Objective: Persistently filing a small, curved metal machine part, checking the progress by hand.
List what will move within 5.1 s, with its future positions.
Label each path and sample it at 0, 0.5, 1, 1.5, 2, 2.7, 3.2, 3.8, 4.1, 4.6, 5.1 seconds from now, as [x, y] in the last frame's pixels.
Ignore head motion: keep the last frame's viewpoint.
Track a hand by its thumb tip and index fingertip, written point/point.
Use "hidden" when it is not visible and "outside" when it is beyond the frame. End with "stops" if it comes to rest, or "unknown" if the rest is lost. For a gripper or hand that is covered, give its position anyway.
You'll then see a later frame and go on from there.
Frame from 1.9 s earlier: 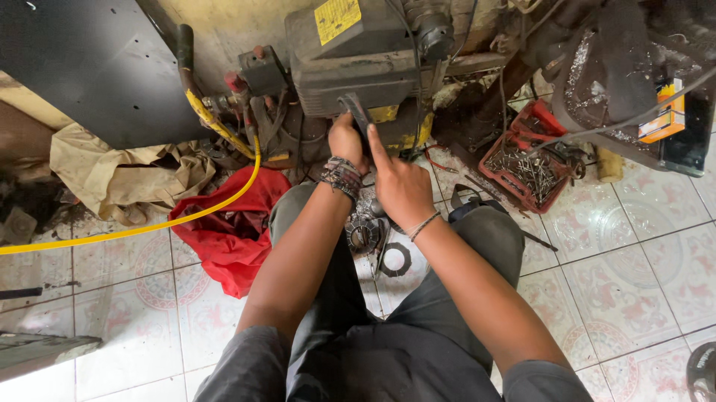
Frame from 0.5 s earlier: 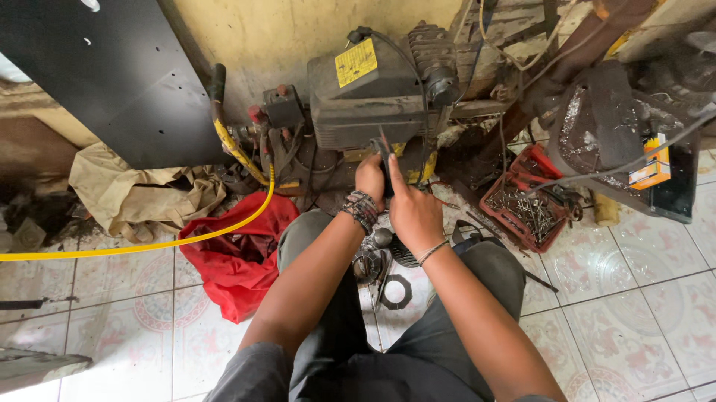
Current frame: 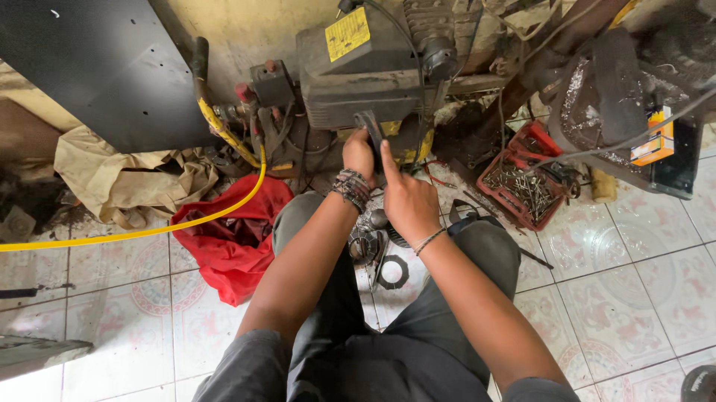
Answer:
curved metal brake shoe: [369, 132] [364, 128] [365, 131] [353, 128] [357, 129] [360, 130] [371, 130] [389, 135] [395, 137] [389, 134] [368, 131]
hacksaw blade: [380, 137] [375, 136] [375, 134] [366, 145] [369, 142] [372, 142] [380, 135] [401, 141] [409, 151] [400, 141] [381, 148]
left hand: [369, 134]/[377, 134] [362, 132]/[372, 134] [368, 132]/[373, 135] [358, 132]/[367, 132] [357, 139]/[363, 139] [356, 137]/[364, 138] [372, 140]/[379, 141] [388, 144]/[394, 148] [389, 139]/[398, 140] [388, 140]/[394, 142] [359, 132]/[370, 136]
right hand: [393, 185]/[384, 142] [390, 183]/[379, 142] [390, 180]/[378, 138] [385, 188]/[370, 151] [385, 187]/[371, 148] [389, 189]/[375, 148] [393, 183]/[382, 141] [411, 190]/[402, 147] [421, 197]/[413, 157] [411, 188]/[402, 146] [398, 191]/[385, 151]

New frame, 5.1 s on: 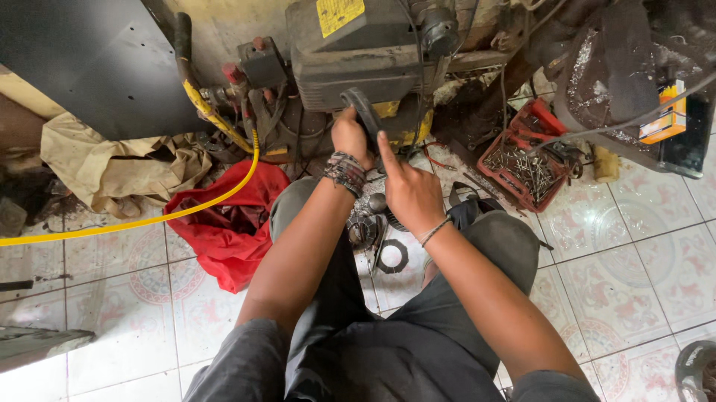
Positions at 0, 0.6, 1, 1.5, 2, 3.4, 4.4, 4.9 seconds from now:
curved metal brake shoe: [364, 111] [362, 109] [362, 110] [353, 109] [350, 110] [348, 104] [387, 97] [411, 115]
hacksaw blade: [377, 127] [375, 125] [375, 124] [369, 130] [367, 133] [401, 121] [449, 151] [449, 153]
left hand: [354, 111]/[366, 115] [355, 113]/[368, 118] [356, 112]/[371, 117] [341, 110]/[363, 112] [343, 113]/[362, 111] [343, 100]/[354, 99] [384, 109]/[385, 113] [407, 132]/[405, 127]
right hand: [395, 173]/[381, 131] [393, 170]/[377, 130] [394, 168]/[379, 127] [389, 174]/[373, 136] [386, 176]/[371, 139] [410, 159]/[408, 121] [446, 138]/[453, 105] [445, 142]/[446, 109]

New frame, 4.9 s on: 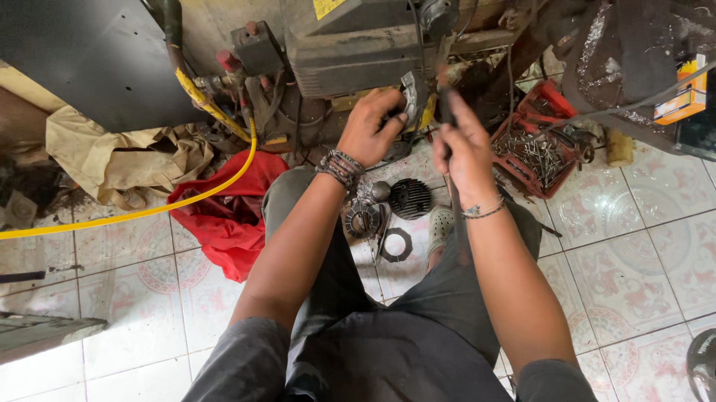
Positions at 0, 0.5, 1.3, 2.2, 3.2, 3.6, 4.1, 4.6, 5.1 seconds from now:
curved metal brake shoe: [409, 100] [387, 89] [361, 97] [358, 98] [360, 96] [359, 95] [354, 95] [351, 99] [351, 101]
hacksaw blade: [450, 140] [446, 140] [406, 129] [374, 115] [377, 114] [378, 114] [370, 115] [364, 118] [364, 118]
left hand: [405, 118]/[403, 114] [376, 88]/[370, 74] [358, 83]/[383, 91] [350, 94]/[373, 99] [349, 95]/[365, 90] [347, 90]/[367, 91] [339, 93]/[351, 94] [333, 97]/[347, 95] [338, 94]/[354, 99]
right hand: [445, 128]/[446, 94] [439, 123]/[449, 85] [411, 145]/[405, 105] [394, 160]/[378, 118] [398, 164]/[382, 120] [397, 165]/[382, 120] [393, 161]/[373, 118] [388, 164]/[367, 123] [388, 160]/[368, 122]

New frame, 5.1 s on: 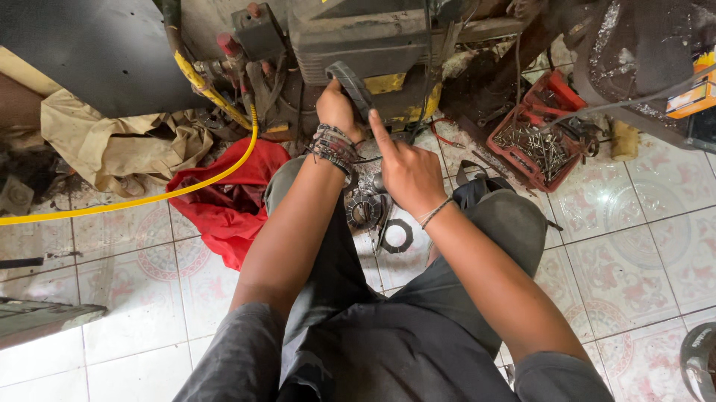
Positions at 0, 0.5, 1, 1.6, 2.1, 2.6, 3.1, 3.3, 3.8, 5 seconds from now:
left hand: [341, 81]/[357, 86] [341, 82]/[363, 88] [342, 81]/[361, 90] [333, 78]/[352, 88] [342, 81]/[360, 91] [326, 72]/[348, 81] [338, 82]/[352, 85] [336, 88]/[351, 91] [339, 90]/[356, 89] [352, 84]/[369, 93]

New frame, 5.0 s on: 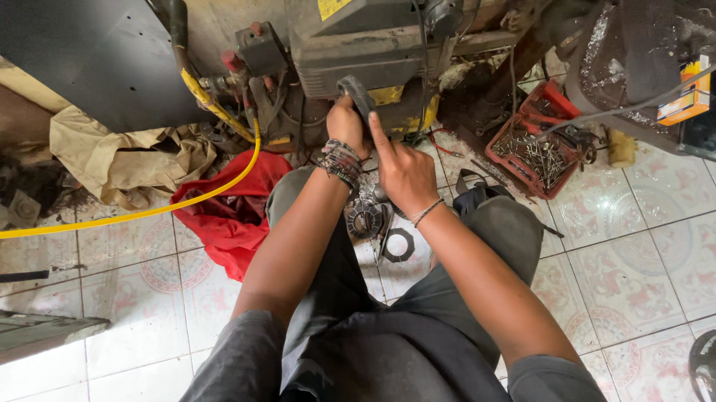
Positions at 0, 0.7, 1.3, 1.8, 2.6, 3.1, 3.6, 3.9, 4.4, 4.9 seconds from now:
curved metal brake shoe: [359, 98] [347, 97] [356, 98] [344, 98] [350, 97] [347, 95] [354, 89] [373, 85] [390, 79] [359, 97]
hacksaw blade: [369, 109] [363, 118] [367, 113] [362, 120] [367, 117] [369, 119] [422, 135] [444, 141] [421, 157] [400, 119]
left hand: [351, 97]/[368, 105] [336, 97]/[352, 99] [343, 99]/[360, 103] [334, 97]/[350, 97] [339, 101]/[351, 95] [333, 95]/[350, 89] [347, 83]/[360, 86] [365, 78]/[370, 84] [388, 87]/[387, 98] [348, 100]/[362, 80]
right hand: [389, 148]/[372, 111] [385, 157]/[367, 124] [388, 151]/[371, 116] [384, 158]/[367, 126] [389, 154]/[372, 120] [391, 160]/[374, 125] [421, 133]/[428, 98] [443, 118]/[457, 82] [408, 138]/[413, 99] [402, 146]/[403, 107]

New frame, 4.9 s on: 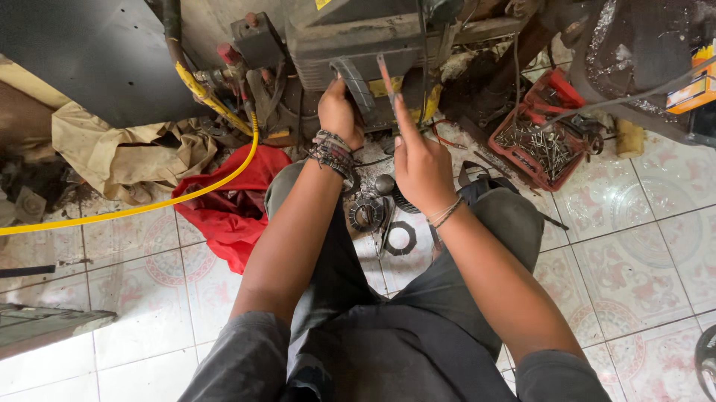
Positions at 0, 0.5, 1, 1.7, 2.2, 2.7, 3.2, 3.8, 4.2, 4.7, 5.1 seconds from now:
hacksaw blade: [397, 112] [366, 109] [367, 108] [364, 111] [366, 104] [365, 110] [363, 105] [361, 115] [362, 110] stops
left hand: [346, 94]/[360, 72] [340, 78]/[358, 86] [344, 81]/[360, 90] [340, 89]/[351, 95] [354, 94]/[363, 98] [342, 89]/[360, 90] [359, 103]/[362, 100] [341, 89]/[358, 95] [342, 92]/[358, 96] [353, 92]/[366, 98] [349, 92]/[360, 98]
right hand: [400, 140]/[400, 100] [389, 153]/[371, 111] [390, 153]/[372, 112] [387, 161]/[368, 117] [387, 152]/[369, 108] [387, 159]/[369, 116] [385, 153]/[367, 110] [386, 160]/[365, 121] [385, 155]/[366, 116] [387, 149]/[370, 106] [387, 150]/[369, 110]

